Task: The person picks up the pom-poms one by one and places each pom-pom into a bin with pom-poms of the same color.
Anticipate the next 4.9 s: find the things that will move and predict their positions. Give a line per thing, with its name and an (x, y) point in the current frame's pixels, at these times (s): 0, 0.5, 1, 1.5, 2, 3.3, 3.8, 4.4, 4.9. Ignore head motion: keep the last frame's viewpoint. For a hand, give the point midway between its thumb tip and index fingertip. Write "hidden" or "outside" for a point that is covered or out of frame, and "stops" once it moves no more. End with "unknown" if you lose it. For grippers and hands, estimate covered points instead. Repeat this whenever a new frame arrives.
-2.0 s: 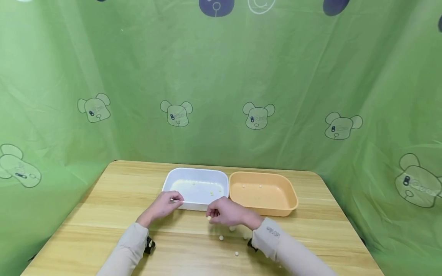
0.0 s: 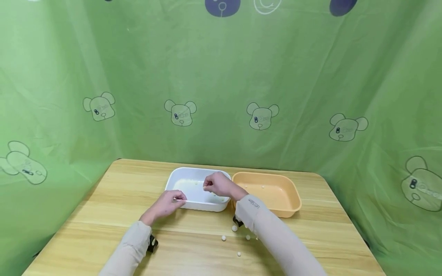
yellow pom-pom: (204, 187) (195, 182) (183, 186) stops
left hand: (198, 202) (198, 201) (198, 201) (198, 201) (199, 200) (237, 231) (237, 236) stops
right hand: (215, 188) (207, 183) (202, 177) (206, 179) (233, 187) (289, 208) stops

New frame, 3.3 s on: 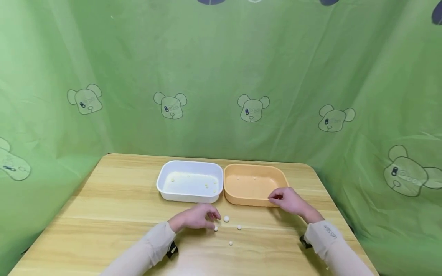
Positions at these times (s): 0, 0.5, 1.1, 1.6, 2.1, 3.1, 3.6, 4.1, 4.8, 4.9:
medium white pom-pom: (215, 228) (215, 228) (217, 227) (218, 226) (218, 222) (224, 199) (228, 188) (232, 182) (235, 177) (235, 177)
left hand: (229, 222) (229, 227) (228, 228) (229, 227) (230, 222) (235, 199) (239, 189) (243, 183) (246, 179) (247, 178)

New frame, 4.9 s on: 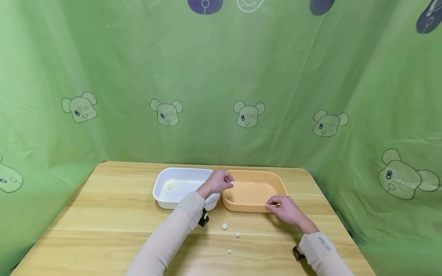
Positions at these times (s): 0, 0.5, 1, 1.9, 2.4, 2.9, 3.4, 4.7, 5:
medium white pom-pom: (232, 182) (232, 182) (230, 180) (235, 191) stops
left hand: (244, 183) (244, 183) (242, 181) (237, 190) (238, 212) (235, 224) (235, 228) stops

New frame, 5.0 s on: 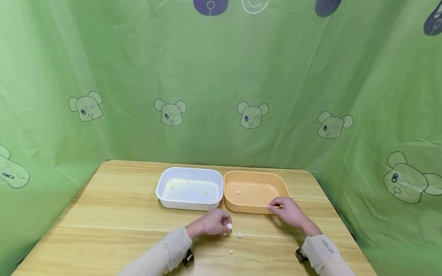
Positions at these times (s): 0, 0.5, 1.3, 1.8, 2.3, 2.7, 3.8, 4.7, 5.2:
large white pom-pom: (229, 226) (232, 220) (237, 208) (242, 201) (246, 195) (245, 190) (249, 185) (249, 192) (247, 185)
left hand: (241, 227) (244, 222) (248, 211) (254, 203) (257, 197) (256, 192) (260, 188) (260, 184) (258, 198)

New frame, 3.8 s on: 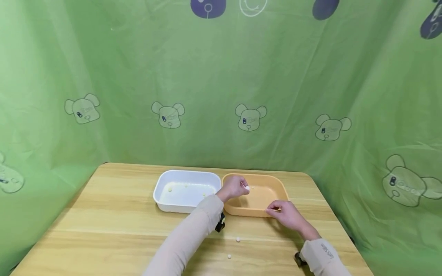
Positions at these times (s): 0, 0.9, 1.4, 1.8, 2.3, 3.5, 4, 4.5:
left hand: (258, 190) (258, 186) (256, 201) (249, 229) (238, 253) (239, 256) (241, 252) (242, 250)

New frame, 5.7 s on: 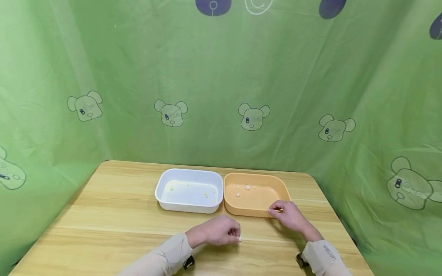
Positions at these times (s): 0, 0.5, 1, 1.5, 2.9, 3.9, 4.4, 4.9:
small white pom-pom: (239, 239) (240, 232) (241, 230) (243, 224) (247, 203) (243, 196) stops
left hand: (248, 238) (249, 232) (250, 230) (254, 225) (257, 203) (252, 197) (244, 196) (236, 208)

